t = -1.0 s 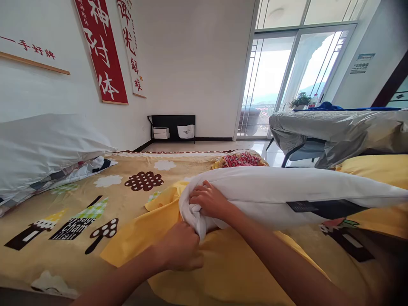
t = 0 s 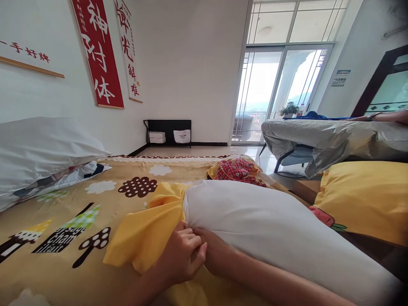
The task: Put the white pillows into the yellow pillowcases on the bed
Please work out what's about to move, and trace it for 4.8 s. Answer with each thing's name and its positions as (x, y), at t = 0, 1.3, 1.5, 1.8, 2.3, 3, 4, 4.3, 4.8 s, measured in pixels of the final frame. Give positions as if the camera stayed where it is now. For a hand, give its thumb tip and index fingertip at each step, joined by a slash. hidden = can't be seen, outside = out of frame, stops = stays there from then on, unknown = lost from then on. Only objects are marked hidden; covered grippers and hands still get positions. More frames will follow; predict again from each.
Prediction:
white pillow with dark label: (268, 228) (245, 218) (253, 223) (259, 227) (254, 225) (257, 223) (257, 224) (253, 226) (234, 224)
yellow pillowcase with carrot print: (153, 229) (145, 189) (133, 191) (125, 190) (123, 193) (144, 194) (158, 189) (153, 190) (144, 193)
left hand: (203, 244)/(196, 257) (182, 258)/(187, 250) (173, 219)/(180, 211) (169, 180)/(170, 174) (168, 174)/(170, 173) (198, 187)/(203, 184) (204, 191)/(204, 194) (199, 190)/(200, 192) (190, 188)/(193, 188)
right hand: (191, 255)/(194, 266) (207, 197)/(207, 200) (198, 214)/(201, 209) (193, 235)/(202, 214) (189, 224)/(192, 196) (202, 189)/(203, 189) (230, 195)/(237, 188) (225, 196)/(231, 187) (214, 193)/(220, 189)

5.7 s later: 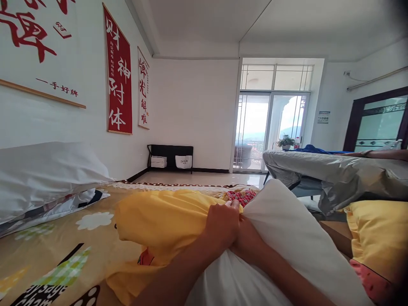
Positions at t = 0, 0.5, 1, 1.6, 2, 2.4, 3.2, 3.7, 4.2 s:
white pillow with dark label: (268, 251) (274, 256) (265, 251) (270, 261) (273, 259) (274, 259) (275, 261) (273, 261) hidden
yellow pillowcase with carrot print: (167, 225) (168, 226) (174, 227) (193, 226) (193, 222) (193, 221) (196, 227) (196, 229) (191, 224)
left hand: (234, 214)/(236, 210) (219, 224)/(218, 224) (229, 261)/(227, 257) (150, 205)/(149, 209) (153, 189)/(151, 189) (153, 186)/(151, 188) (173, 189)/(172, 189) (166, 187)/(166, 187) (154, 183)/(156, 185)
right hand: (226, 230)/(222, 233) (241, 234)/(232, 218) (212, 211)/(207, 212) (237, 190)/(243, 201) (244, 191)/(247, 201) (243, 193)/(242, 200) (237, 201)/(237, 210) (241, 195)/(235, 197) unknown

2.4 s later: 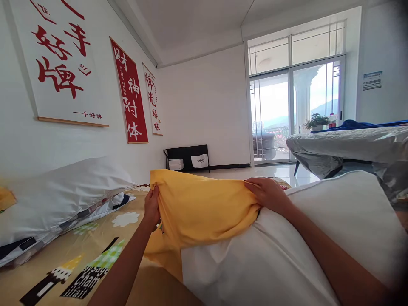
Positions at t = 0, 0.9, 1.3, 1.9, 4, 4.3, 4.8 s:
yellow pillowcase with carrot print: (198, 214) (200, 219) (202, 221) (198, 217) hidden (185, 236) (185, 238)
left hand: (160, 185)/(161, 187) (178, 187)/(179, 187) (172, 185)/(173, 185) (161, 183)/(164, 185) unknown
right hand: (245, 184)/(246, 192) (236, 192)/(239, 201) (242, 186)/(239, 189) unknown

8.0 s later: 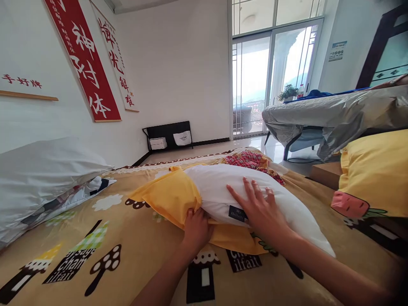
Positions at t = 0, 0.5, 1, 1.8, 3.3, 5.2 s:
white pillow with dark label: (239, 196) (226, 192) (227, 195) (229, 198) (239, 226) (272, 260)
yellow pillowcase with carrot print: (173, 196) (170, 207) (168, 211) (170, 213) (164, 194) (156, 170)
left hand: (211, 225)/(210, 217) (227, 236)/(229, 237) (220, 251)/(222, 250) (239, 251)/(237, 251) (185, 185)/(187, 188) (210, 158)/(206, 163)
right hand: (249, 206)/(229, 185) (225, 200)/(211, 194) (225, 217)/(218, 219) (224, 227)/(216, 233) (238, 185)/(242, 184) unknown

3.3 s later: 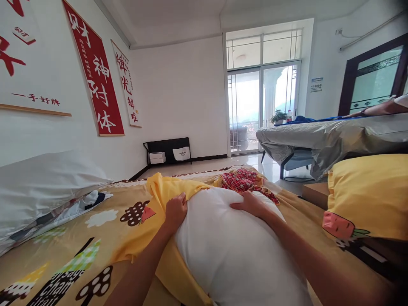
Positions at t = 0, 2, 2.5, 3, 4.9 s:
white pillow with dark label: (233, 242) (244, 254) (203, 225) (188, 251) (200, 264)
yellow pillowcase with carrot print: (163, 208) (159, 185) (201, 174) (196, 192) (199, 196)
left hand: (183, 200)/(185, 204) (205, 175)/(203, 180) (171, 201)/(167, 201) (175, 208)/(171, 192) (147, 194)/(130, 208)

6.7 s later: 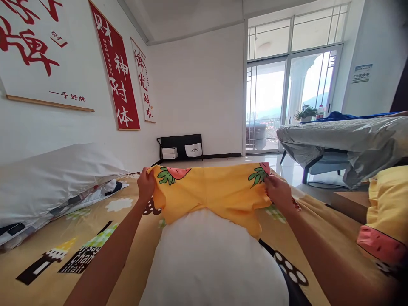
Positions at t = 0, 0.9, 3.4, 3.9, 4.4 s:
white pillow with dark label: (210, 259) (210, 259) (204, 239) (201, 245) (202, 243)
yellow pillowcase with carrot print: (210, 189) (209, 198) (206, 195) stops
left hand: (153, 174)/(155, 174) (187, 203)/(189, 195) (193, 226)/(204, 220) (218, 234)/(214, 219) (209, 221)/(203, 229)

